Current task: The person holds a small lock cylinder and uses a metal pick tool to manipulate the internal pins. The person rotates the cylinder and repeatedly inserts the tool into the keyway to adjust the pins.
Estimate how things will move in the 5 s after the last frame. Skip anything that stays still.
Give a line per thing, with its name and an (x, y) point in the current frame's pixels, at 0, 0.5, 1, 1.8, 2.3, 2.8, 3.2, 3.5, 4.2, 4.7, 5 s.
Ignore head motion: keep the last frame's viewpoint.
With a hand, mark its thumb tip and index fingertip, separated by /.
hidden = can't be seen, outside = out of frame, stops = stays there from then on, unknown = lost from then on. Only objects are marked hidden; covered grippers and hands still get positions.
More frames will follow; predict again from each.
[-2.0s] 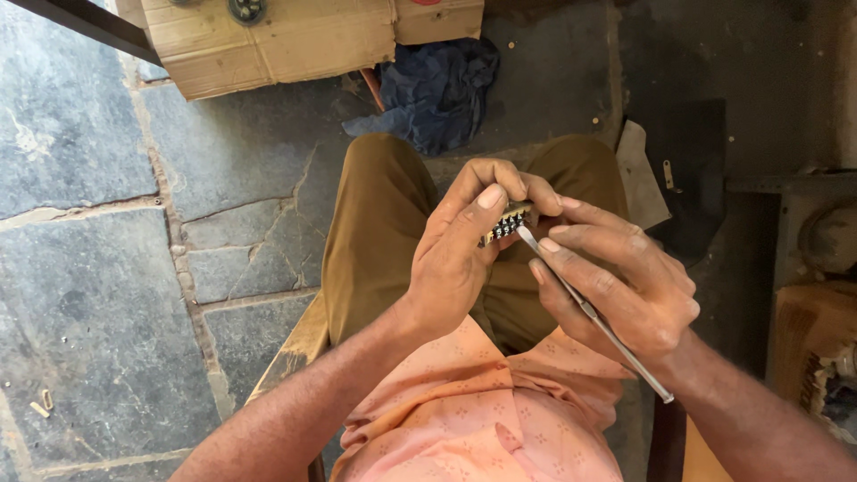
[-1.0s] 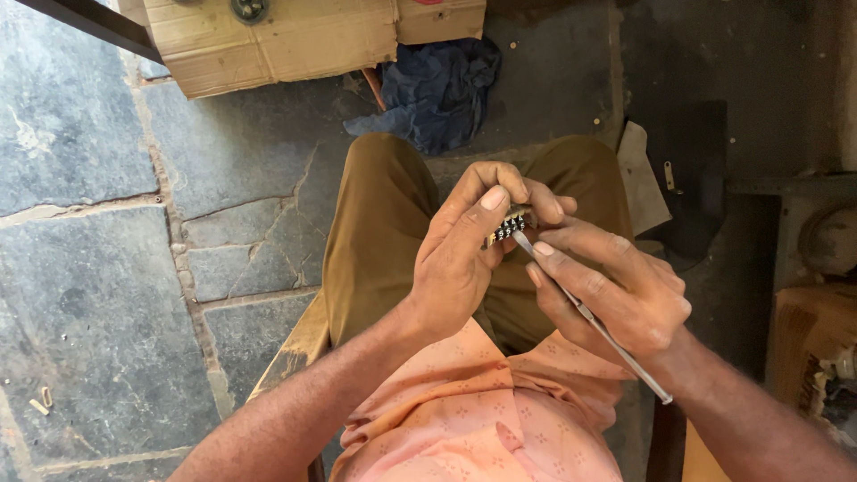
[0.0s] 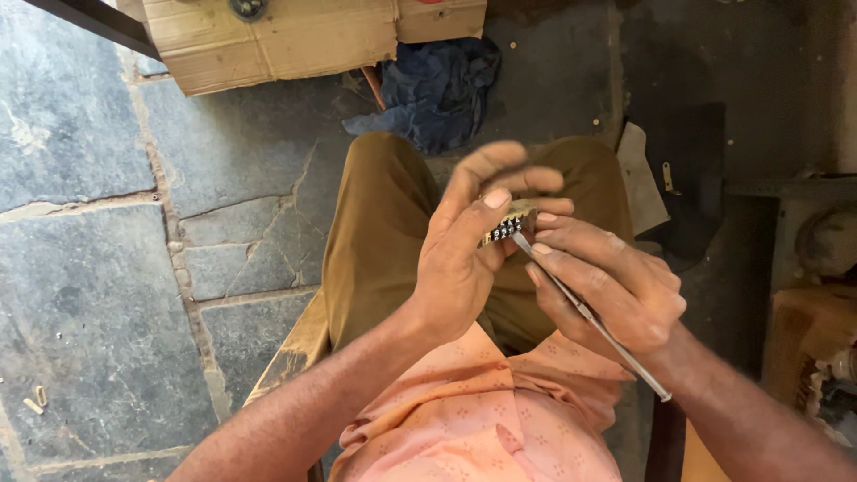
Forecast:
small brass lock mechanism with black number dials: (508, 226) (497, 236) stops
left hand: (495, 194)/(515, 158) (475, 175)/(502, 229) (470, 170)/(492, 229) (469, 169)/(492, 228) (471, 165)/(495, 227) (473, 168)/(494, 230) (475, 169)/(495, 234) (474, 166)/(494, 230) (476, 173)/(494, 237) stops
right hand: (535, 256)/(545, 244) (526, 259)/(529, 244) (519, 257)/(527, 243) (515, 257)/(521, 245) (519, 261)/(527, 248) (520, 263)/(525, 249) (523, 259)/(525, 246) (522, 261)/(527, 249) stops

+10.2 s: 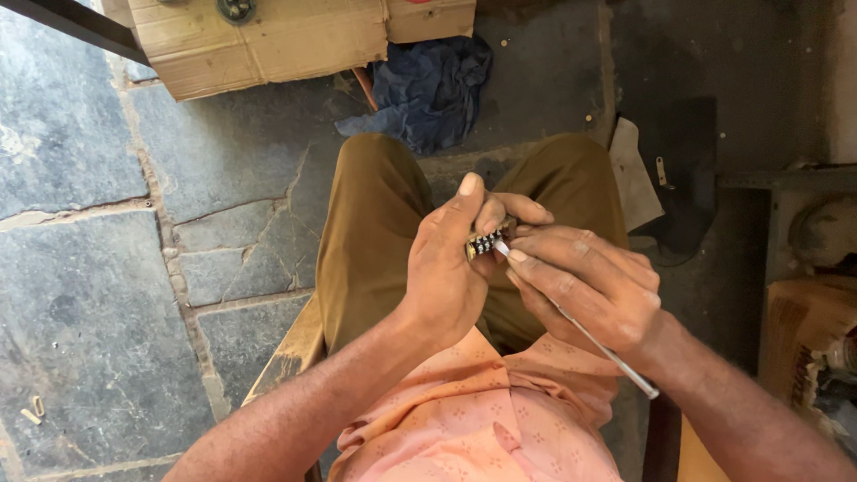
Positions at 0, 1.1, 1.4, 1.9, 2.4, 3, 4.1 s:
long thin metal pick tool: (574, 319) (572, 319) (573, 321) (570, 320) (569, 320) (595, 311) (578, 314)
left hand: (464, 177)/(483, 238) (473, 180)/(487, 238) (466, 177)/(484, 239) (462, 176)/(480, 241) (465, 180)/(482, 243) (460, 166)/(482, 224) (468, 174)/(491, 219)
right hand: (511, 262)/(518, 253) (510, 270)/(517, 262) (511, 271)/(518, 263) (508, 269)/(511, 260) (511, 269)/(515, 260) (517, 278)/(532, 249) (521, 262)/(527, 252)

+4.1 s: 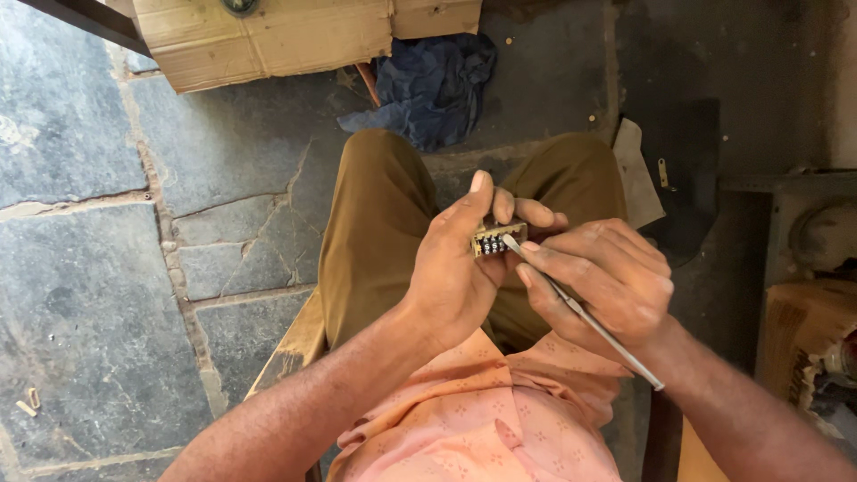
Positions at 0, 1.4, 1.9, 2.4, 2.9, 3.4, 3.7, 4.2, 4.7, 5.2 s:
small brass lock mechanism with black number dials: (498, 240) (497, 246) (498, 248) (496, 247) (495, 248) (499, 241) (511, 211) (515, 242) (526, 245) (531, 245)
long thin metal pick tool: (583, 312) (584, 323) (582, 322) (582, 325) (579, 317) (569, 320) (586, 307) (615, 299) (635, 309) (642, 312)
left hand: (473, 171)/(496, 217) (472, 181)/(491, 228) (473, 184)/(492, 230) (473, 183)/(490, 231) (471, 184)/(491, 230) (473, 179)/(495, 219) (480, 173)/(507, 173) (524, 242)/(520, 193) (547, 269)/(532, 198) (542, 271)/(525, 183)
right hand: (525, 260)/(532, 250) (523, 271)/(530, 264) (527, 274)/(532, 265) (524, 274)/(529, 265) (524, 265)/(528, 259) (517, 275)/(517, 258) (530, 251)/(540, 235) (563, 254)/(568, 229) (571, 282)/(573, 260) (579, 284)/(576, 263)

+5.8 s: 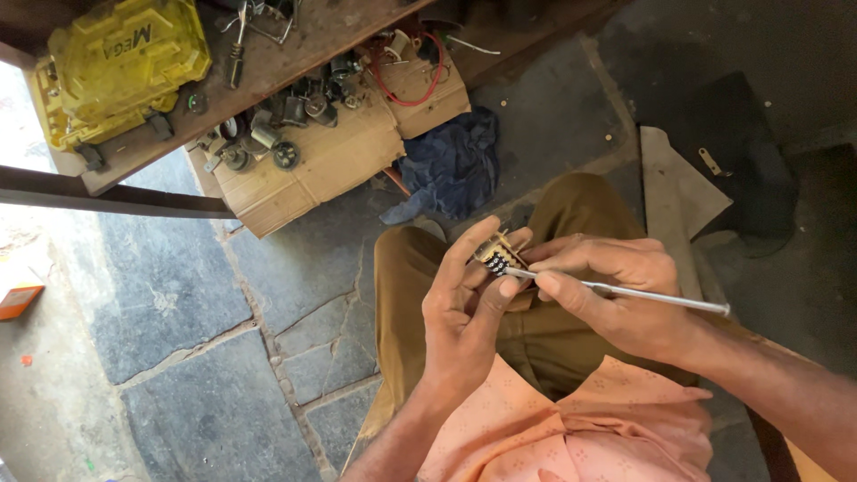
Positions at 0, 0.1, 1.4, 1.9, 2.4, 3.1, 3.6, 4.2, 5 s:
long thin metal pick tool: (617, 291) (615, 295) (620, 272) (618, 274) (619, 273) (618, 283) (626, 288) (618, 262) (613, 281)
left hand: (512, 280)/(492, 224) (511, 278)/(494, 224) (526, 288)/(490, 211) (528, 291)/(497, 218) (528, 291)/(496, 220) (528, 293)/(496, 222) (531, 294)/(496, 223) (531, 292)/(491, 222) (501, 270)/(507, 256)
right hand: (548, 282)/(538, 272) (547, 284)/(538, 270) (554, 265)/(543, 260) (551, 265)/(541, 258) (551, 265)/(544, 260) (550, 269)/(539, 261) (561, 257)/(546, 244) (540, 263)/(529, 247) (531, 276)/(522, 255)

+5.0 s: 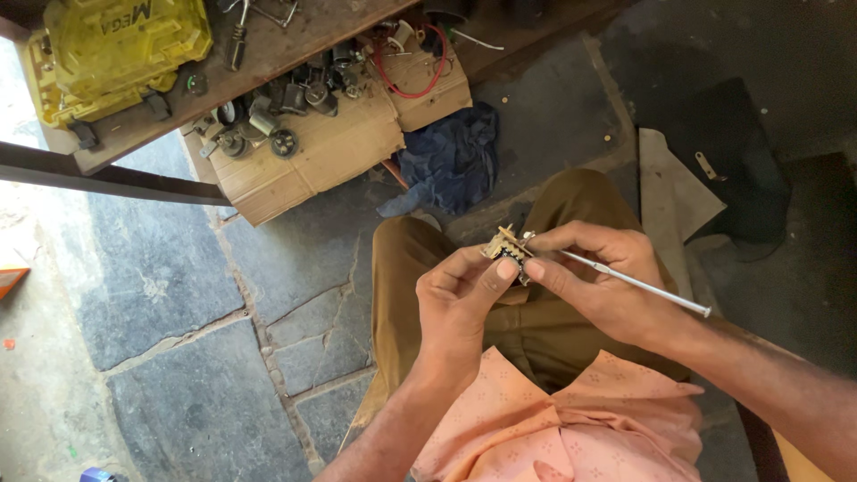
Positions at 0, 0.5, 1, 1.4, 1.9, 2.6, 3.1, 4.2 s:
long thin metal pick tool: (617, 274) (623, 262) (618, 272) (621, 273) (619, 278) (617, 283) (619, 275) (615, 299)
left hand: (505, 264)/(511, 251) (491, 255)/(513, 239) (494, 254)/(509, 241) (502, 259)/(507, 243) (515, 266)/(519, 249) (512, 264)/(515, 246) (512, 262)/(518, 247) (504, 257)/(505, 229)

